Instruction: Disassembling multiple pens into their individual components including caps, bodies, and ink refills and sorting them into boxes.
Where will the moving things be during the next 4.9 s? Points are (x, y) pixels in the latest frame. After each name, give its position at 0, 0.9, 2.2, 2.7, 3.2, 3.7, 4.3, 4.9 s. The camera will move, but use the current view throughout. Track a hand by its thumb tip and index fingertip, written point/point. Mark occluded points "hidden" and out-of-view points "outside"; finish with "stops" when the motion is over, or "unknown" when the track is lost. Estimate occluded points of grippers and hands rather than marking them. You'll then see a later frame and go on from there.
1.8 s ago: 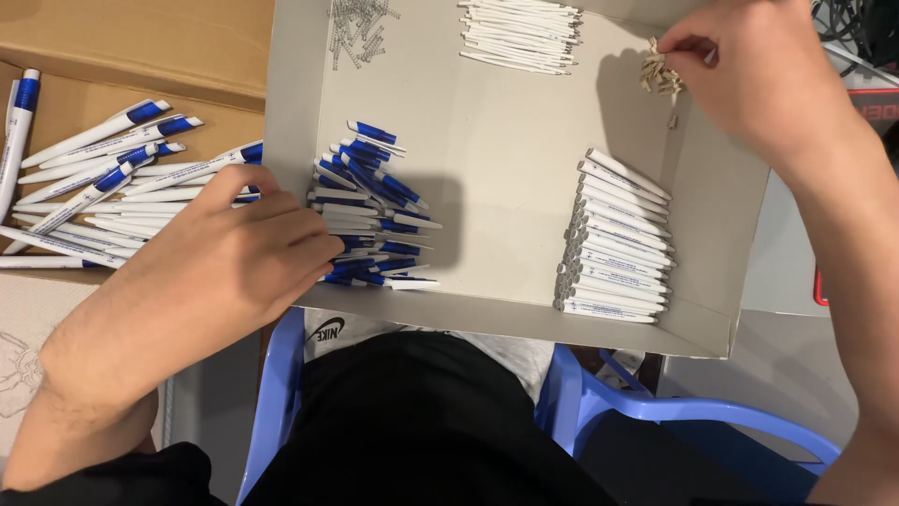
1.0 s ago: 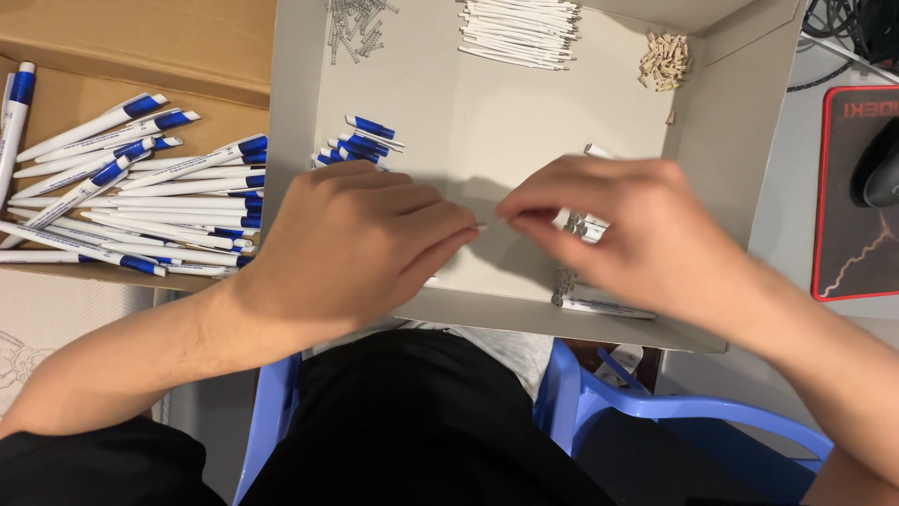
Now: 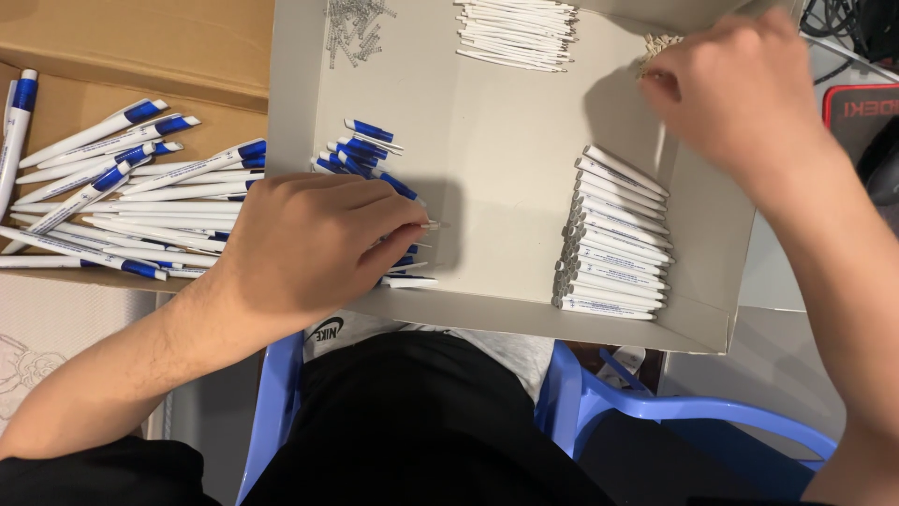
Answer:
white pen barrel: (87, 136) (87, 136) (87, 136) (119, 126) (356, 269) (517, 265) (524, 248) (538, 251)
blue pen cap with white clip: (145, 111) (145, 111) (145, 111) (140, 113) (290, 183) (446, 255) (456, 238) (460, 238)
left hand: (412, 215)/(403, 228) (447, 254)/(439, 253) (137, 131)/(124, 104) (142, 124)/(127, 99) (247, 237)/(260, 192) (470, 270)/(453, 250) (467, 248)/(457, 225) (472, 247)/(458, 225)
right hand: (683, 69)/(695, 106) (477, 256)/(473, 255) (615, 231)/(635, 234) (620, 268)/(616, 271) (638, 268)/(640, 247) (551, 286)/(550, 256) (583, 244)/(577, 276) (583, 256)/(580, 287)

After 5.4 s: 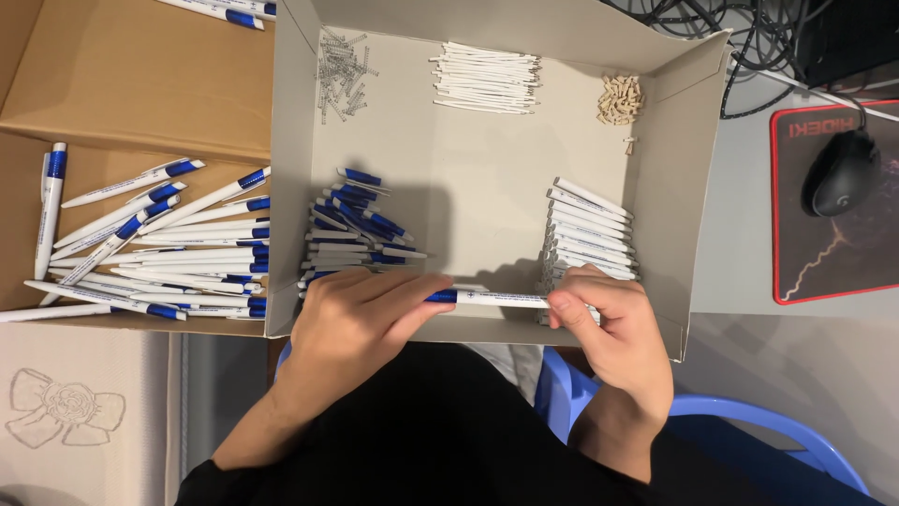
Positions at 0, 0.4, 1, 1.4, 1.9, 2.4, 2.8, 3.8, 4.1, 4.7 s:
left hand: (448, 303)/(439, 286) (445, 317)/(432, 305) (442, 291)/(443, 276) (445, 289)/(441, 281) (442, 288)/(441, 278) (441, 286)/(440, 279) (442, 288)/(439, 277) (440, 287)/(437, 283) stops
right hand: (553, 292)/(559, 330) (553, 296)/(559, 326) (546, 290)/(538, 297) (547, 290)/(542, 297) (552, 280)/(545, 307) (556, 280)/(543, 304) (540, 289)/(540, 291) (537, 293)/(536, 294) (543, 289)/(533, 306) (537, 293)/(530, 308)

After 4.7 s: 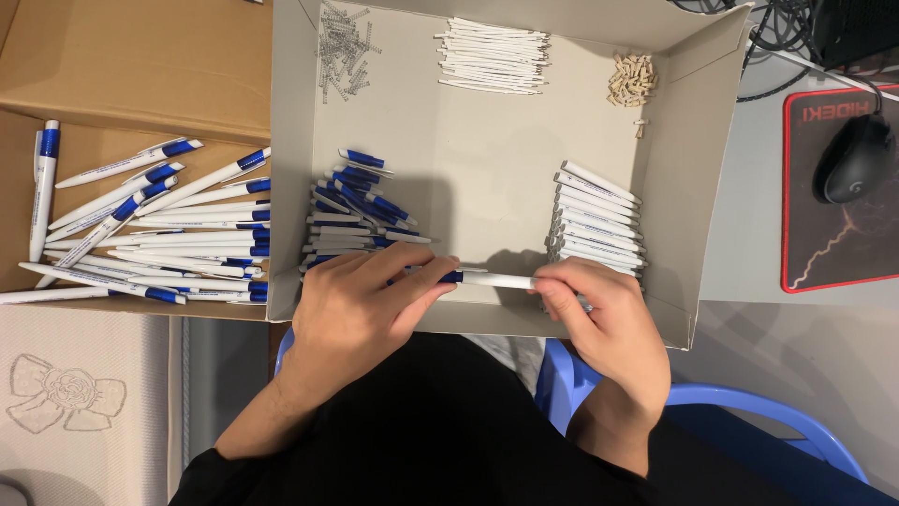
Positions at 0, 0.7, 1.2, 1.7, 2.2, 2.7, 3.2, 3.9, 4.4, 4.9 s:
white pen barrel: (511, 281) (517, 283) (518, 286) (524, 283) (513, 285) (530, 277) (534, 276) (540, 284) (535, 290) (582, 279)
blue pen cap with white clip: (451, 275) (453, 278) (455, 281) (457, 283) (457, 279) (448, 266) (437, 258) (408, 283) (414, 291) (377, 292)
thin white ink refill: hidden hidden hidden hidden hidden hidden hidden hidden (477, 303) (477, 282)
left hand: (447, 274)/(444, 270) (446, 276)/(445, 271) (450, 279)/(450, 272) (453, 283)/(430, 289) (456, 281)/(441, 276) (440, 272)/(442, 256) (435, 269)/(434, 250) (461, 317)/(457, 275) (471, 312)/(414, 316) (427, 290)/(389, 308)
right hand: (545, 279)/(537, 294) (536, 285)/(533, 286) (536, 286)/(532, 291) (534, 288)/(531, 284) (535, 289)/(516, 278) (538, 283)/(528, 274) (540, 284)/(535, 277) (560, 282)/(549, 268) (550, 282)/(535, 278) (600, 274)/(586, 268)

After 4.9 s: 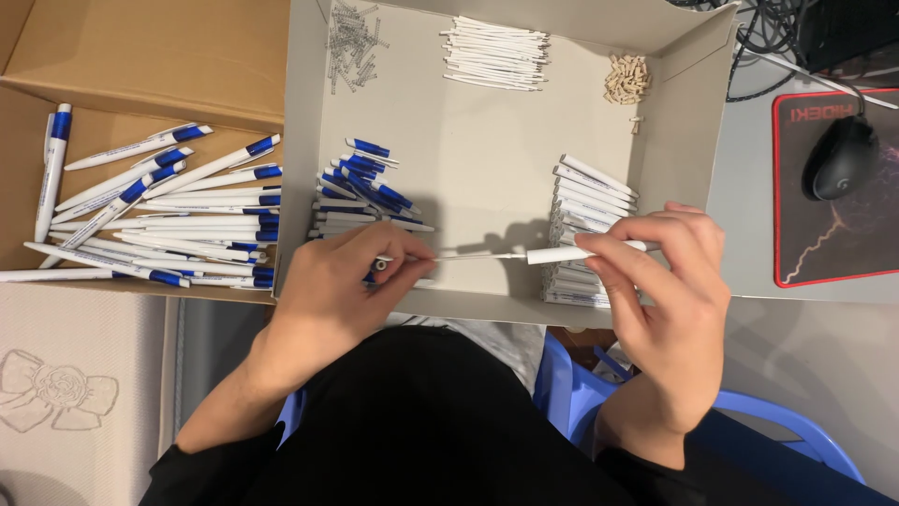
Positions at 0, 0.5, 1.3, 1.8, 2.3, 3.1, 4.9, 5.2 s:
white pen barrel: (579, 253) (630, 232) (595, 248) hidden hidden hidden hidden hidden
blue pen cap with white clip: (379, 264) (346, 259) (359, 258) (370, 265) (373, 266) (368, 263) (342, 255) (355, 264)
thin white ink refill: (478, 256) (459, 224) (463, 215) (466, 240) (465, 247) (467, 233) (446, 197) (457, 214)
small metal spring: (508, 256) (493, 217) (497, 203) (504, 230) (494, 242) (507, 227) (370, 109) (370, 109)
left hand: (428, 264)/(391, 280) (396, 237)/(351, 272) (399, 231)/(373, 256) (407, 244)/(372, 270) (413, 243)/(376, 267) (404, 238)/(389, 253) (385, 220)/(344, 261) (398, 222)/(388, 228)
right hand: (596, 247)/(583, 241) (665, 236)/(645, 224) (618, 259)/(620, 256) (563, 249)/(547, 247) (527, 243)/(522, 254) (534, 234)/(533, 242) unknown

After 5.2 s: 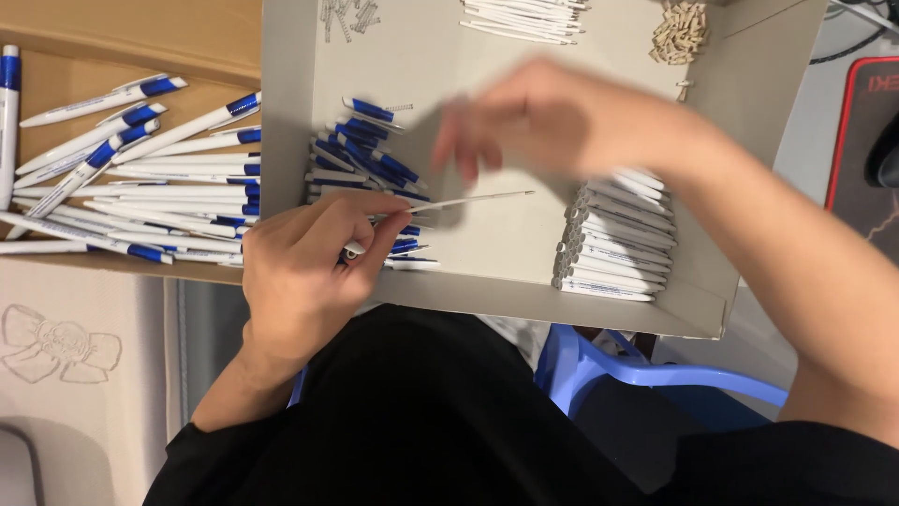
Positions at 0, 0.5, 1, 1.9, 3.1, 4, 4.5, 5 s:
blue pen cap with white clip: (350, 254) (349, 259) (346, 258) (348, 234) (473, 263) (498, 266) (488, 255) (355, 197)
left hand: (401, 205)/(389, 214) (397, 213)/(344, 263) (386, 212)/(337, 264) (391, 222)/(349, 218) (479, 275)/(480, 256) (502, 284)/(497, 264) (477, 263)/(472, 253) (325, 205)/(352, 200)
right hand: (458, 125)/(444, 186) (418, 93)/(422, 103) outside/(388, 8) (558, 22)/(551, 19) (519, 296)/(506, 235) (521, 291)/(511, 258) (519, 274)/(512, 264) (531, 262)/(523, 301)

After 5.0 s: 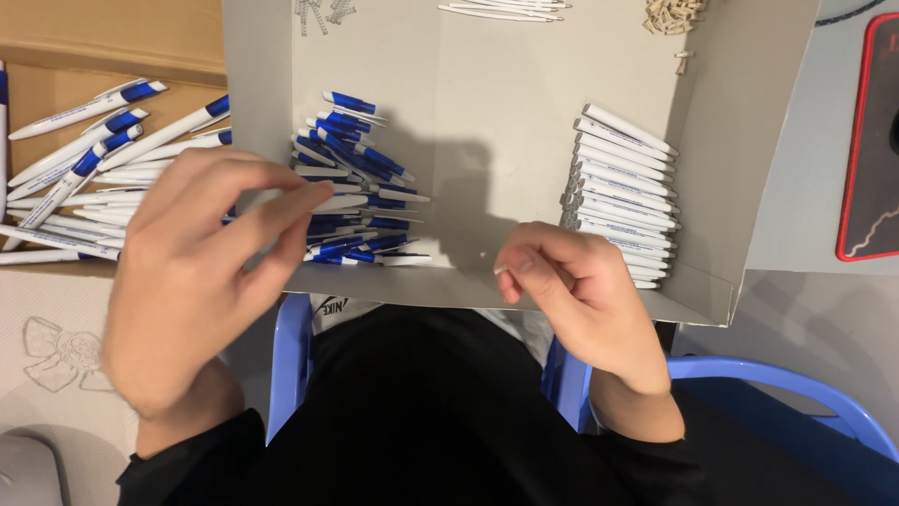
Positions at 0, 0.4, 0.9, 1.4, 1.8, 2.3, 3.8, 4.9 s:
blue pen cap with white clip: (337, 195) (335, 191) (323, 180) (323, 180) (323, 180) (323, 180) hidden hidden
small beige pen plunger: (500, 270) (473, 274) (675, 48) hidden hidden hidden hidden hidden
white pen with blue cap: (169, 134) (169, 134) (169, 134) (169, 134) (169, 134) (174, 134) (483, 257) (511, 242)
left hand: (297, 203)/(322, 196) (307, 181)/(307, 205) (309, 198)/(301, 215) (43, 140)/(53, 134) (165, 129)/(152, 113) (206, 121)/(196, 107) (444, 270)/(427, 247) (437, 243)/(441, 225)
right hand: (513, 252)/(508, 293) (483, 280)/(470, 274) (680, 59)/(679, 66) unknown

